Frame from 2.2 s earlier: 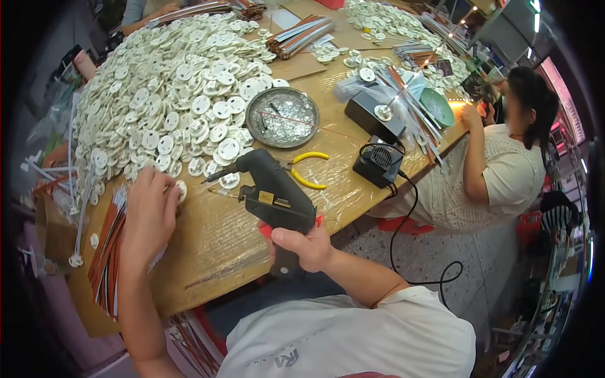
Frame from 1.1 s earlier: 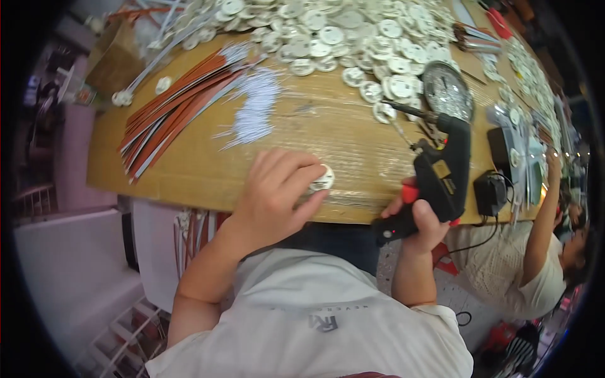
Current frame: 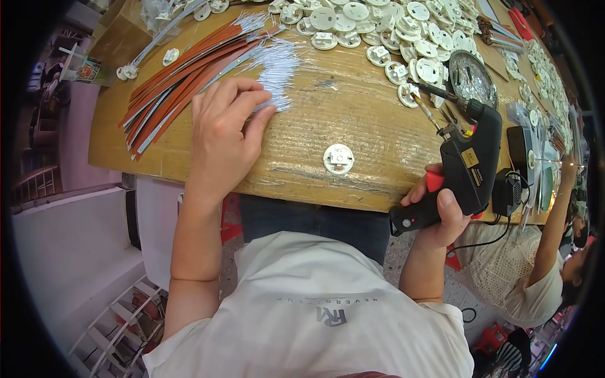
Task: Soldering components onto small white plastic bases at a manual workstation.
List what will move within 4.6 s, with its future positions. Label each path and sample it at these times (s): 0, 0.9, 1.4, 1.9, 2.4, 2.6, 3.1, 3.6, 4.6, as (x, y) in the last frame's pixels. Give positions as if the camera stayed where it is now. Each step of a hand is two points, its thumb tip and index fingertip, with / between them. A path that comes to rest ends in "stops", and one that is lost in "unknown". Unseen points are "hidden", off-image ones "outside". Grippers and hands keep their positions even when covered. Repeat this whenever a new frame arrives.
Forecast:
black soldering gun: (470, 163) (470, 165) (467, 163) (464, 162) (451, 196) (445, 197) (431, 209) (424, 208) (436, 204)
left hand: (269, 110)/(265, 104) (274, 116)/(271, 114) (323, 168)/(324, 166) (319, 166)/(323, 164) (326, 166)/(329, 162) (332, 171)/(333, 167) stops
right hand: (445, 189)/(436, 160) (448, 191)/(438, 159) (444, 191)/(437, 157) (439, 195)/(435, 158) (426, 233)/(428, 190) (418, 234)/(427, 188) (408, 249)/(424, 201) (404, 247)/(406, 227) (408, 244)/(425, 196)

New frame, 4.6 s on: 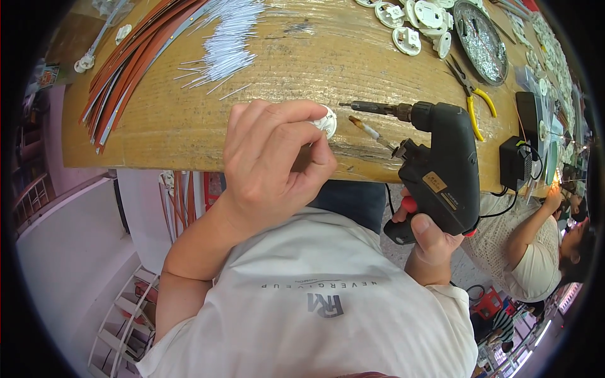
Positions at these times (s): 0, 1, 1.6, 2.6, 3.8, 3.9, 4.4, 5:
black soldering gun: (441, 174) (448, 170) (448, 168) (421, 129) (457, 138) (461, 143) (432, 171) (425, 168)
round white plastic base: (320, 122) (319, 127) (325, 132) (328, 130) (331, 128) stops
left hand: (310, 136)/(315, 132) (306, 143)/(324, 117) (311, 147)/(327, 115) (323, 133)/(330, 122) (320, 121)/(318, 124) stops
right hand: (408, 222)/(427, 162) (420, 216)/(422, 168) (419, 214)/(425, 161) (393, 186)/(366, 138) (434, 191)/(399, 138) (436, 196)/(401, 142) (418, 215)/(412, 166) (413, 216)/(402, 174)

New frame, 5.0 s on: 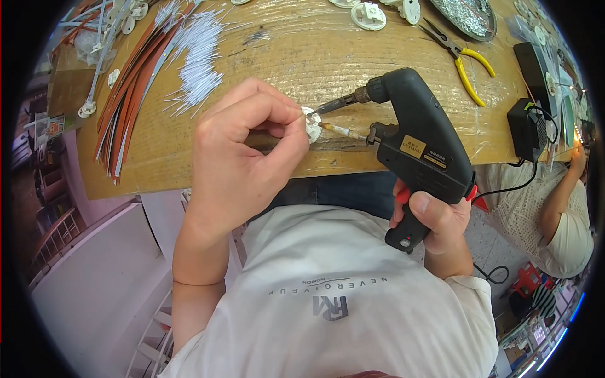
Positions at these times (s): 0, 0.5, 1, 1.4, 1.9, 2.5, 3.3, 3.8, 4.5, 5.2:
black soldering gun: (423, 146) (423, 147) (422, 146) (433, 144) (443, 146) (416, 126) (361, 87) (338, 85) (361, 94) (375, 98)
left hand: (297, 121)/(296, 125) (296, 120)/(297, 125) (296, 121)/(296, 123) (295, 121)/(295, 123) (296, 120)/(296, 121) (293, 134)/(287, 115) (367, 216)/(369, 176) (360, 193)/(353, 165) (366, 197)/(359, 172) (364, 196)/(357, 170)
right hand: (413, 202)/(401, 157) (414, 200)/(402, 161) (413, 198)/(401, 161) (421, 199)/(409, 153) (423, 203)/(415, 148) (401, 190)/(398, 172) (420, 223)/(424, 192) unknown

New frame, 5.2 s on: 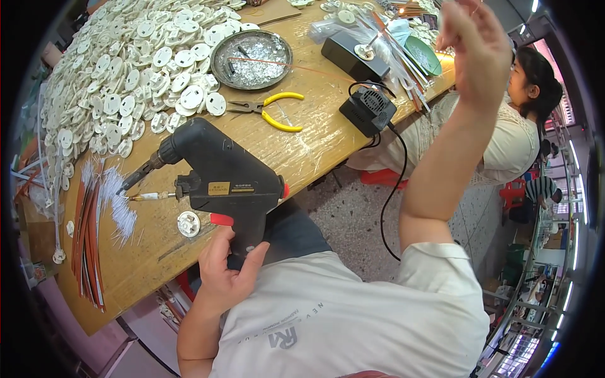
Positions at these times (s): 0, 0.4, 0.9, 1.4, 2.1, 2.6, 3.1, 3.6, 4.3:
black soldering gun: (229, 180) (231, 179) (240, 179) (238, 173) (241, 168) (243, 164) (250, 168) (267, 164) (248, 139)
left hand: (261, 248)/(243, 234) (262, 249)/(241, 235) (265, 250)/(244, 232) (265, 248)/(243, 232) (264, 244)/(243, 229) (265, 245)/(244, 226) (266, 248)/(245, 226) (270, 248)/(249, 220) (267, 231)/(251, 212)

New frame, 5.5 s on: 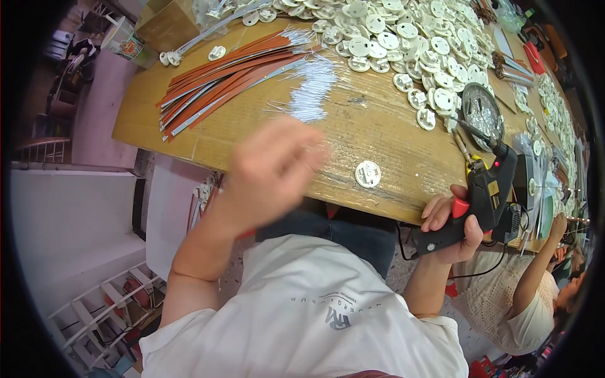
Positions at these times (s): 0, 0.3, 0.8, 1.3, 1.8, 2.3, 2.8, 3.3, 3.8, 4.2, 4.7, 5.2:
black soldering gun: (486, 194) (481, 190) (479, 185) (476, 190) (475, 187) (457, 193) (434, 197) (425, 202) (450, 216) (430, 231) (425, 232) (424, 231)
round white plastic base: (368, 174) (368, 174) (368, 174) (368, 174) (368, 174) (368, 174) (368, 174) (368, 174) (363, 162) stops
orange-backed LED strip with white leads: hidden hidden hidden (277, 132) (276, 172) (354, 211) (357, 214) (352, 225) (349, 188) stops
left hand: (327, 159)/(320, 142) (274, 49)/(272, 42) (263, 33)/(263, 32) (334, 131)/(339, 112) (353, 182)/(360, 153) (346, 218)/(362, 183) (356, 225)/(370, 200) (357, 231)/(366, 218) (350, 187)/(355, 184) (349, 181)/(355, 179) stops
right hand: (476, 220)/(455, 179) (469, 214)/(449, 176) (467, 212)/(445, 174) (462, 216)/(441, 178) (460, 216)/(438, 177) (434, 225)/(417, 187) (375, 231)/(393, 188) (373, 233)/(386, 198) (421, 245)/(436, 198) (408, 255)/(411, 244) (404, 257)/(408, 235) (401, 258)/(408, 235)

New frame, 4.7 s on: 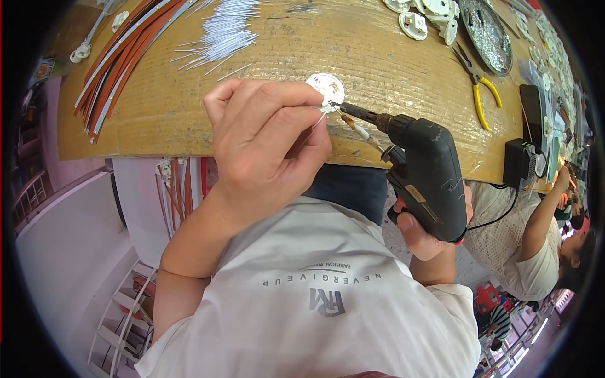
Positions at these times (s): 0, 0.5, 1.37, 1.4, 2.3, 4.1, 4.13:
black soldering gun: (427, 181) (425, 182) (448, 180) (448, 181) (462, 171) (468, 155) (468, 155)
round white plastic base: (324, 93) (325, 92) (325, 92) (324, 92) (322, 110) (330, 131) (330, 132)
orange-backed LED strip with white leads: (310, 130) (312, 128) (312, 128) (312, 128) (315, 145) (306, 144) (306, 143)
left hand: (309, 119)/(317, 116) (311, 120)/(313, 121) (312, 117)/(314, 120) (312, 117)/(314, 120) (322, 154)/(326, 132) (314, 134)/(317, 134) (314, 133)/(315, 133)
right hand: (402, 216)/(405, 187) (397, 220)/(404, 188) (415, 210)/(414, 198) (410, 216)/(422, 185) (419, 219)/(432, 151) (437, 189)/(423, 144) (437, 190)/(422, 144)

